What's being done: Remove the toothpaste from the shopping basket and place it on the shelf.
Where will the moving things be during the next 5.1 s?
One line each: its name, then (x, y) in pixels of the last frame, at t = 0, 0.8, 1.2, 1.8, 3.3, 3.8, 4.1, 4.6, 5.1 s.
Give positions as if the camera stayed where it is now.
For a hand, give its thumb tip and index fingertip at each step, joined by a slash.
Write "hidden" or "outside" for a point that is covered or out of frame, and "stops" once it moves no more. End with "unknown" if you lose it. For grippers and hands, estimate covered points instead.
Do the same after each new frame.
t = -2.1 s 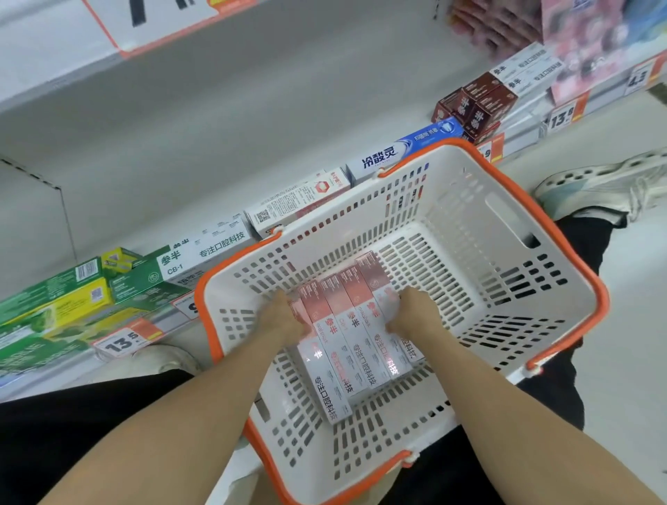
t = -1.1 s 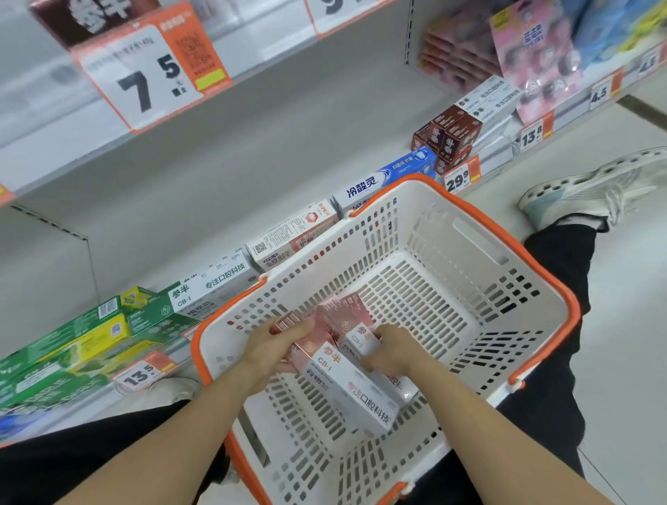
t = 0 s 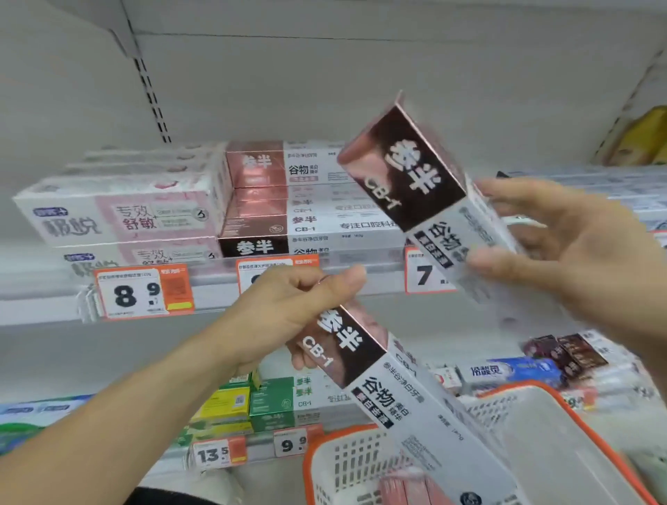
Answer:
rose-and-white CB-1 toothpaste box: (448, 221) (299, 174) (301, 175) (299, 160) stops
rose-and-white CB-1 toothpaste box: (404, 401) (359, 335) (365, 322) (368, 226) (297, 187) (298, 186) stops
left hand: (366, 278)/(350, 319) (309, 239)/(306, 283) (302, 233)/(311, 272) (281, 175)/(298, 199) (243, 238)/(195, 167) (244, 238)/(194, 166) (244, 242)/(197, 173) (369, 342)/(364, 343) (412, 500)/(403, 482)
right hand: (475, 268)/(465, 191) (334, 176)/(305, 148) (328, 173)/(316, 142) (419, 264)/(381, 193) (325, 200)/(321, 156) (315, 201)/(322, 152) (324, 186)/(341, 127) (407, 398)/(407, 401) outside/(462, 497)

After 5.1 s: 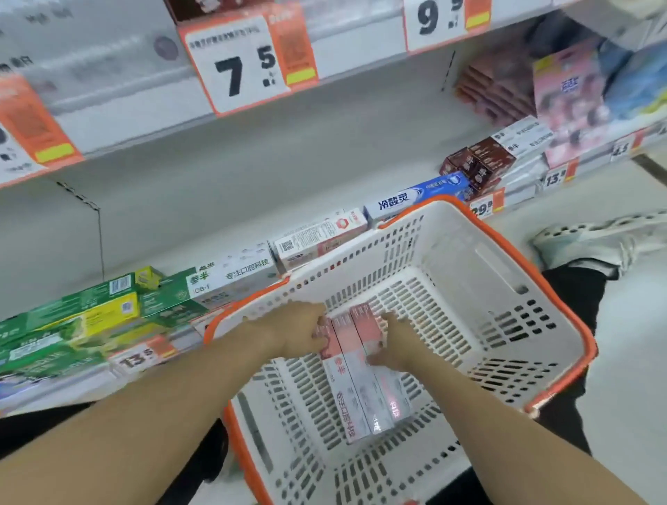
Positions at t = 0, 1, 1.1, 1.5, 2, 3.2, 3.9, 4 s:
rose-and-white SP-1 toothpaste box: (381, 361) (394, 370) (389, 370) (384, 385) (388, 372) (324, 227) outside outside
rose-and-white SP-1 toothpaste box: (342, 381) (344, 400) (345, 400) (349, 409) (342, 405) (189, 260) hidden hidden
left hand: (326, 337)/(320, 325) (335, 375)/(319, 355) (335, 376)/(320, 347) (335, 393)/(334, 340) (342, 357)/(326, 348) (241, 101)/(252, 164) outside outside
right hand: (366, 361)/(385, 317) (385, 373)/(397, 350) (383, 371)/(396, 355) (374, 383)/(384, 356) (383, 357)/(376, 358) (321, 244)/(285, 159) outside outside

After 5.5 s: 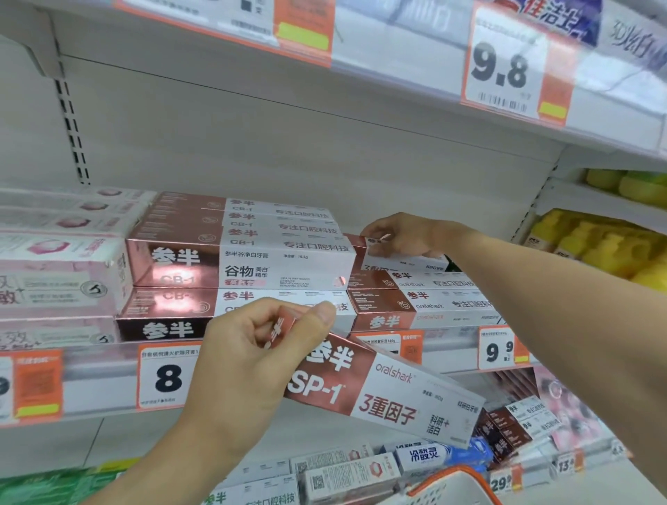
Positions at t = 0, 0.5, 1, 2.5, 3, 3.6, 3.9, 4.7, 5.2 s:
rose-and-white SP-1 toothpaste box: (375, 383) (371, 381) (389, 389) (385, 208) (384, 244) (393, 251) stops
left hand: (336, 315)/(326, 330) (329, 321)/(326, 330) (353, 324)/(345, 330) (389, 330)/(326, 250) (352, 350)/(320, 255) (349, 343)/(319, 252) (354, 331)/(329, 247) outside outside
right hand: (368, 249)/(361, 239) (368, 246)/(362, 246) (382, 263)/(372, 256) (397, 219)/(389, 192) (378, 241)/(370, 238) (388, 239)/(382, 225) (469, 362)/(468, 357) outside outside

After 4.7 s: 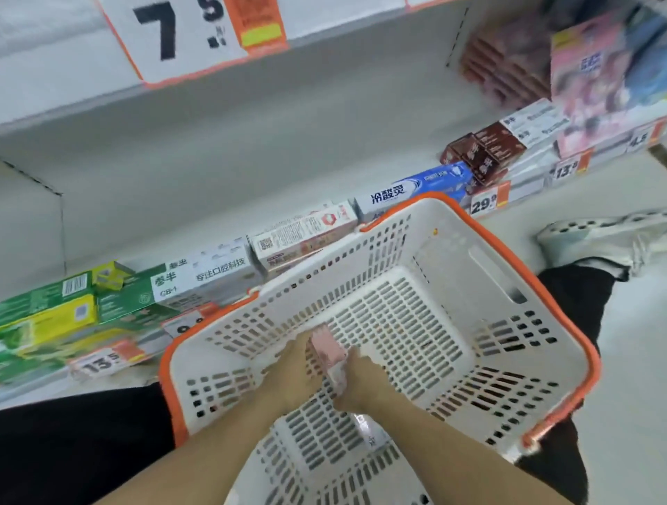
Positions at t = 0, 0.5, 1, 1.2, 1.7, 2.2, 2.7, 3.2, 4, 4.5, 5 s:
rose-and-white CB-1 toothpaste box: (346, 383) (373, 356) (279, 240) outside outside outside outside outside outside stops
left hand: (325, 375)/(316, 333) (333, 323)/(328, 310) outside/(78, 151) unknown
right hand: (334, 404)/(352, 359) (381, 365)/(370, 353) (361, 305)/(353, 230) unknown

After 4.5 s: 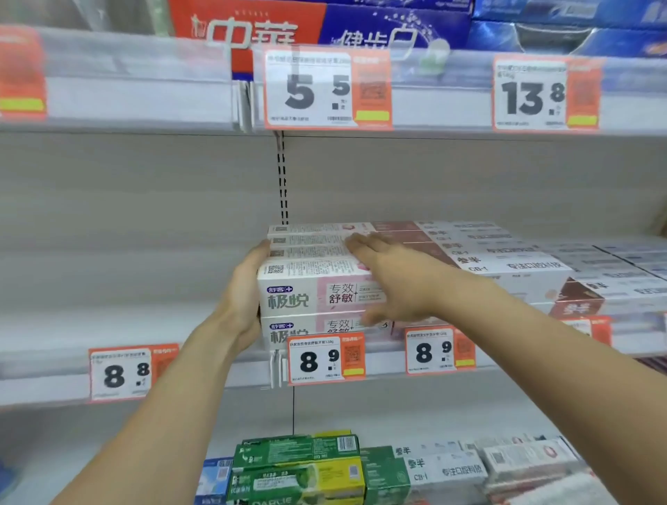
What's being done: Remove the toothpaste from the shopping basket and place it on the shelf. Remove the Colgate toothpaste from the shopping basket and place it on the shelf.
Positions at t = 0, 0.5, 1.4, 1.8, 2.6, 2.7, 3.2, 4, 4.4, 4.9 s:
purple-and-red Colgate toothpaste box: hidden hidden hidden hidden outside outside outside outside outside (94, 320)
purple-and-red Colgate toothpaste box: hidden hidden hidden hidden outside outside outside outside (17, 450) (76, 396)
left hand: (272, 242)/(309, 254) (312, 298)/(292, 270) (294, 308)/(274, 294) (182, 444)/(183, 422) outside outside outside outside outside outside
right hand: (360, 319)/(346, 232) (416, 313)/(415, 243) (419, 300)/(419, 248) (289, 426)/(286, 400) outside outside outside outside outside (137, 322)/(123, 301)

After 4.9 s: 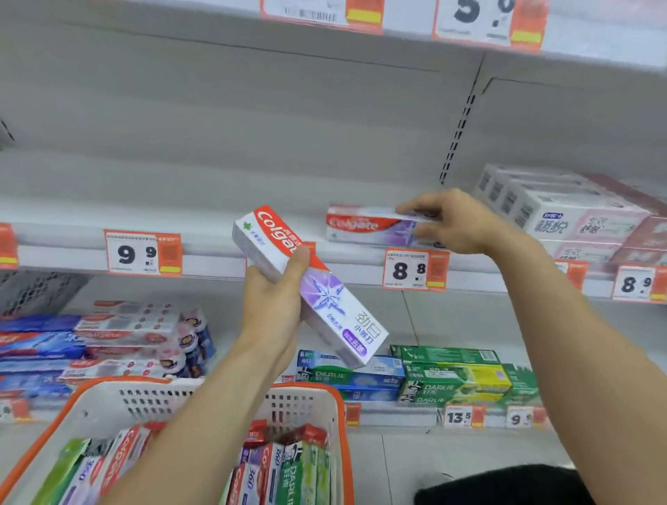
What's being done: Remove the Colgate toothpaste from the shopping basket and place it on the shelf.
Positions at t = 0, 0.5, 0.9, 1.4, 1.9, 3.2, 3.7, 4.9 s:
purple-and-red Colgate toothpaste box: (386, 226) (408, 228) (408, 228) (404, 234) (402, 236) (425, 234) (425, 234) hidden
purple-and-red Colgate toothpaste box: (311, 288) (254, 264) (298, 191) (375, 217) (376, 220) (416, 212) (416, 212) hidden
purple-and-red Colgate toothpaste box: hidden hidden hidden hidden hidden (251, 494) hidden (224, 418)
left hand: (305, 250)/(301, 254) (247, 221)/(255, 227) (265, 189)/(228, 172) (383, 224)/(364, 220) (383, 237)/(370, 223) (343, 287)/(336, 278) outside/(206, 472) (127, 494)/outside
right hand: (420, 231)/(401, 214) (323, 288)/(309, 261) (379, 192)/(371, 170) (426, 215)/(426, 204) (418, 244)/(420, 210) (353, 295)/(347, 285) (250, 481)/(263, 449) (252, 387)/(262, 375)

